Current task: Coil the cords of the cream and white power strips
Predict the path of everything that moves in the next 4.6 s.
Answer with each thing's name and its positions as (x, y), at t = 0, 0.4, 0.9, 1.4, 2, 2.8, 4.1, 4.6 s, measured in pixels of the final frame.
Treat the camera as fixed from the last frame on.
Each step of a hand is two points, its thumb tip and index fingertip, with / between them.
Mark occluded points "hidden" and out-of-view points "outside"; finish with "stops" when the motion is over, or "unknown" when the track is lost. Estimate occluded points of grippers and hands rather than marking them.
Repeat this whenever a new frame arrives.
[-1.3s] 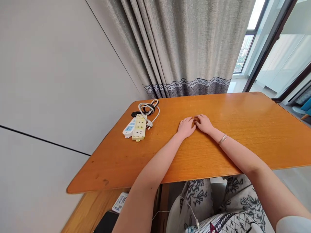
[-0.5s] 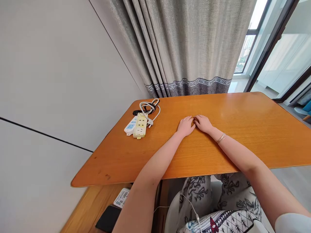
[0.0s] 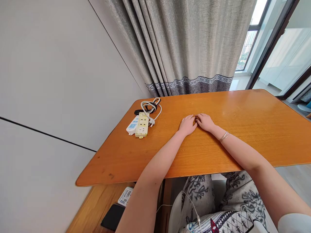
left hand: (196, 122)/(196, 117) (196, 122)/(196, 117) (196, 122)/(195, 117) (196, 122)/(196, 117) (194, 123)/(195, 119) (199, 128)/(199, 126) stops
right hand: (196, 119)/(195, 117) (197, 119)/(194, 117) (197, 119)/(195, 117) (197, 119)/(195, 117) (199, 117)/(198, 115) (202, 117)/(201, 119) stops

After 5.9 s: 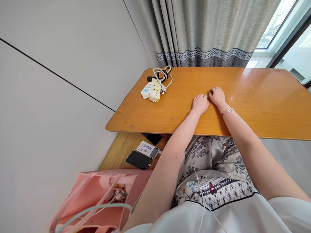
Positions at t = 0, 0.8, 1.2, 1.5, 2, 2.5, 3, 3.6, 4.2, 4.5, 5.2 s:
cream power strip with black cord: (155, 90) (155, 90) (155, 90) (155, 90) (154, 90) (155, 89) (155, 86) (150, 89) (151, 94) (163, 97) (172, 98)
white power strip with white cord: (146, 90) (146, 90) (146, 90) (146, 90) (146, 90) (146, 90) (145, 90) (143, 89) (153, 87) (167, 90) (173, 90)
left hand: (207, 100)/(207, 99) (207, 100)/(207, 98) (207, 100)/(207, 99) (201, 97)/(201, 92) (170, 92)/(166, 86) (165, 95)/(165, 94) (155, 88)/(154, 81) (171, 82)/(170, 76) (181, 90)/(180, 85) (196, 94)/(194, 93) (202, 98)/(202, 98)
right hand: (210, 91)/(208, 93) (210, 92)/(209, 93) (211, 92)/(209, 93) (210, 91)/(208, 93) (210, 91)/(208, 93) (210, 92)/(208, 93) (210, 92)/(208, 94) (210, 92)/(208, 94) (210, 93)/(208, 94) (203, 97)/(203, 88) (203, 98)/(208, 90)

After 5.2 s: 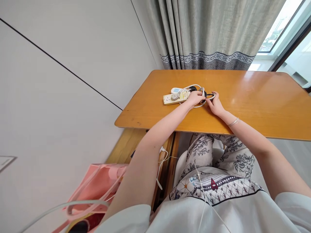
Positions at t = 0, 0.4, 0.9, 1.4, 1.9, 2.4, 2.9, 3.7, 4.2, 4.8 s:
cream power strip with black cord: (176, 98) (183, 99) (183, 99) (183, 99) (183, 99) (183, 97) (182, 97) (182, 95) (187, 86) (174, 89)
white power strip with white cord: (177, 91) (183, 92) (183, 91) (183, 91) (183, 91) (184, 90) (184, 90) (187, 89) (189, 89) (191, 91)
left hand: (204, 99)/(204, 99) (208, 101)/(214, 100) (208, 100)/(212, 97) (205, 104)/(211, 95) (204, 104)/(211, 96) (203, 104)/(209, 97) (200, 104)/(206, 95) (207, 99)/(208, 95) (193, 79)/(195, 79) (185, 100)/(188, 98)
right hand: (205, 99)/(210, 92) (218, 96)/(217, 92) (208, 99)/(214, 92) (208, 100)/(216, 93) (211, 101)/(216, 91) (213, 101)/(214, 93) (214, 100)/(215, 92) (212, 92)/(214, 76) (223, 90)/(222, 77) (246, 84)/(249, 73)

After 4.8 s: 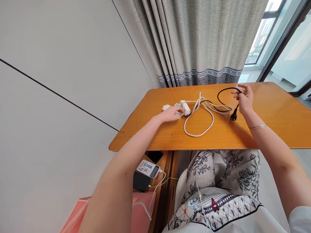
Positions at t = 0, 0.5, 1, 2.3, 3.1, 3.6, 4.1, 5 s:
cream power strip with black cord: (168, 109) (169, 110) (161, 104) (158, 105) (160, 105) (159, 90) (159, 69) (173, 99)
left hand: (180, 117)/(184, 114) (185, 113)/(186, 115) unknown
right hand: (236, 97)/(238, 87) (244, 95)/(241, 87) (258, 92)/(256, 86) (218, 114)/(218, 119) (219, 122)/(213, 125) (221, 137)/(211, 140) (227, 122)/(224, 113) (221, 79)/(222, 81)

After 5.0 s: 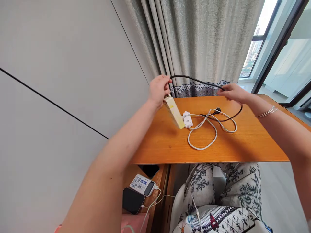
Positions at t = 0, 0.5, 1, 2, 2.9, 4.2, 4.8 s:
cream power strip with black cord: (174, 112) (176, 119) (177, 124) (188, 126) (194, 116) (186, 116) (192, 117)
left hand: (169, 73)/(165, 82) (177, 88)/(174, 94) (180, 99)/(176, 104) (177, 91)/(178, 99) (198, 87)/(199, 98) (163, 79)/(167, 92) (187, 85)/(192, 93)
right hand: (218, 94)/(219, 95) (265, 61)/(278, 70) unknown

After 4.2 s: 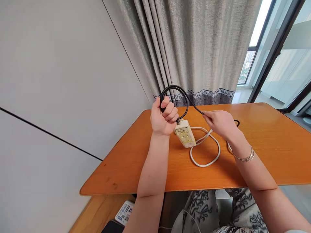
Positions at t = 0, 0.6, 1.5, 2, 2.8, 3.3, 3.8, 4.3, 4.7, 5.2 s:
cream power strip with black cord: (185, 133) (192, 135) (191, 139) (194, 138) (199, 151) (193, 137) (193, 137) (189, 136) (187, 134) (196, 128)
left hand: (158, 93)/(161, 108) (186, 100)/(192, 108) (198, 107)/(197, 121) (196, 105)/(192, 123) (175, 98)/(178, 112) (165, 94)/(177, 112) (161, 94)/(174, 112) (151, 91)/(166, 111) (153, 89)/(167, 110) (148, 90)/(163, 110)
right hand: (204, 115)/(202, 115) (198, 129)/(194, 118) (201, 122)/(196, 118) (205, 114)/(199, 109) (203, 112)/(197, 106) (195, 118)/(195, 126) (195, 119)/(190, 104) (194, 125)/(192, 115) (189, 146)/(188, 130) (210, 137)/(204, 127)

